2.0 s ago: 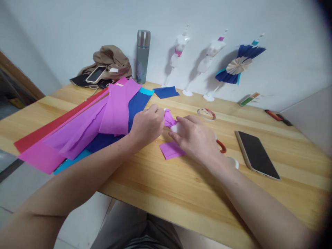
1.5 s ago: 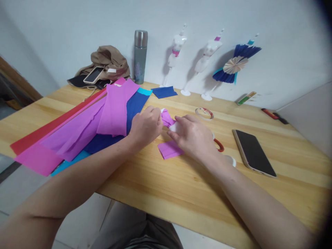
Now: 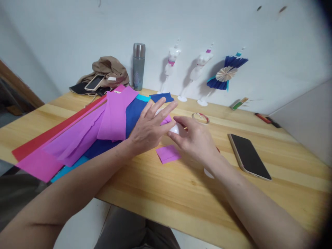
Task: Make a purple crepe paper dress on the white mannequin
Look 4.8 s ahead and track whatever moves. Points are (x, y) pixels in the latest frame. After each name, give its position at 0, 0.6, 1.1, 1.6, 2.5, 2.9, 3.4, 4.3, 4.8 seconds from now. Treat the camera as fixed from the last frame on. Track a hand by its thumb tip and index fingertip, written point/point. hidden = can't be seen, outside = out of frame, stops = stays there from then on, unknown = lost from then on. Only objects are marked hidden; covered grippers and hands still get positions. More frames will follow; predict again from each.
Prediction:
white mannequin with purple paper bodice: (175, 129) (183, 124) (178, 125) (172, 125) (171, 132) (167, 128) (168, 127) (172, 126) (169, 130)
left hand: (164, 126)/(175, 124) (166, 127)/(184, 115) (174, 121)/(174, 127) (172, 117)/(175, 116) (171, 123)/(170, 127) (167, 118)/(165, 121) (169, 114)/(167, 123) (175, 119)/(170, 130) (172, 119)/(169, 122)
right hand: (168, 131)/(171, 119) (173, 124)/(180, 106) (168, 124)/(177, 111) (175, 126)/(176, 113) (170, 130)/(173, 125) (171, 131)/(171, 117) (176, 132)/(167, 116) (179, 130)/(170, 114) (176, 131)/(168, 115)

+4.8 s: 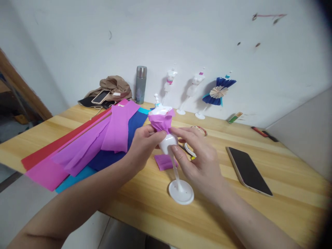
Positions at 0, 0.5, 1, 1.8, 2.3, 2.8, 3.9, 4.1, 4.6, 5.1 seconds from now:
white mannequin with purple paper bodice: (168, 143) (165, 143) (167, 143) (169, 143) (166, 139) (171, 143) (192, 146) (197, 147) (176, 141) (168, 138)
left hand: (170, 133)/(168, 136) (169, 135)/(167, 140) (170, 135)/(168, 138) (168, 136)/(168, 136) (167, 127)/(167, 134) (173, 132)/(170, 139) (194, 146)/(181, 153) (199, 146)/(183, 153) (181, 131)/(173, 135) (177, 130)/(171, 123)
right hand: (174, 144)/(167, 130) (173, 146)/(164, 132) (175, 144)/(165, 132) (178, 140)/(171, 130) (170, 142)/(168, 128) (188, 134)/(193, 120) (206, 134)/(217, 127) (210, 136)/(215, 131) (188, 139)/(193, 146) (163, 148)/(171, 145)

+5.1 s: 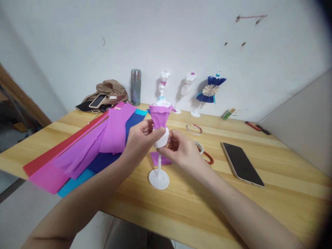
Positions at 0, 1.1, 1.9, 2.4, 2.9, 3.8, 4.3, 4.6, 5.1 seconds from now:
white mannequin with purple paper bodice: (161, 138) (158, 147) (160, 149) (161, 150) (157, 142) (159, 145) stops
scissors with red and yellow handles: (205, 156) (205, 156) (205, 156) (205, 156) (193, 156) (181, 131) stops
white tape roll: (197, 147) (190, 145) (181, 131) (181, 133) (177, 134) stops
left hand: (168, 130)/(163, 123) (159, 135)/(163, 141) (162, 136)/(165, 144) (162, 136)/(166, 145) (157, 128)/(163, 136) stops
right hand: (158, 148)/(164, 145) (198, 153)/(201, 152) (191, 139)/(184, 137) (187, 136)/(183, 136) (196, 159)/(192, 152) (191, 135)/(185, 130) (191, 132)/(185, 124) stops

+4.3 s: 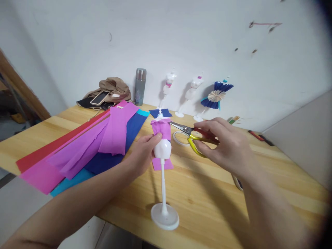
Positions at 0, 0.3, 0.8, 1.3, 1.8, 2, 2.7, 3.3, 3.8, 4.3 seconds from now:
white mannequin with purple paper bodice: (163, 149) (163, 149) (162, 149) (161, 145) (158, 142) (159, 144) (161, 150) (165, 149) (163, 146) (165, 146)
scissors with red and yellow handles: (194, 138) (195, 137) (192, 138) (198, 141) (196, 160) (193, 166) stops
left hand: (165, 132)/(166, 142) (164, 132)/(166, 141) (163, 132)/(165, 141) (161, 129)/(163, 137) (160, 127)/(161, 135) (161, 129)/(162, 137) (165, 137)/(165, 145) (165, 130)/(171, 137) (160, 132)/(168, 135) (161, 133)/(167, 137)
right hand: (198, 138)/(192, 130) (198, 137)/(192, 130) (197, 139)/(191, 131) (202, 141)/(197, 135) (196, 159)/(191, 157) (183, 147)/(182, 149) (172, 141)/(157, 137) (174, 140)/(162, 137) (172, 138)/(169, 136) (165, 141)/(171, 145)

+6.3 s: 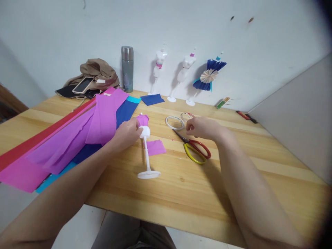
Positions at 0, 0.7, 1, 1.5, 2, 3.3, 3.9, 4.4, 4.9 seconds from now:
scissors with red and yellow handles: (192, 147) (192, 147) (192, 147) (192, 147) (192, 147) (186, 127) (169, 132) (167, 132) (159, 135)
white tape roll: (175, 122) (170, 115) (160, 117) (159, 121) (159, 123) (144, 106) (145, 105) (147, 107) (151, 110)
left hand: (140, 128)/(139, 130) (146, 123)/(150, 121) (147, 120)/(152, 111) (148, 121)/(152, 118) (148, 121)/(146, 125) (139, 108)/(136, 113) (141, 108)/(138, 112) (142, 110)/(139, 115) (145, 111)/(143, 117)

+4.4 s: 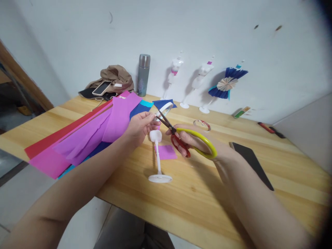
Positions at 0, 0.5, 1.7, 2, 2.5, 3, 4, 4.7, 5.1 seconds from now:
scissors with red and yellow handles: (184, 137) (177, 138) (175, 141) (195, 137) (196, 154) stops
white tape roll: (164, 111) (168, 114) (167, 111) (156, 103) (176, 113) (185, 127) (195, 134) stops
left hand: (157, 114)/(154, 118) (160, 115)/(157, 120) (164, 118)/(159, 123) (154, 110)/(151, 115) (167, 119)/(160, 124) (171, 125)/(164, 129) (176, 130)/(169, 136) (177, 131)/(170, 137) (175, 126)/(176, 131)
right hand: (177, 135)/(181, 145) (167, 134)/(172, 141) (159, 139)/(169, 142) (181, 139)/(185, 136) (195, 130)/(192, 124) (198, 133)/(191, 133) (173, 133)/(170, 134) (174, 131)/(173, 139) (180, 127)/(180, 134)

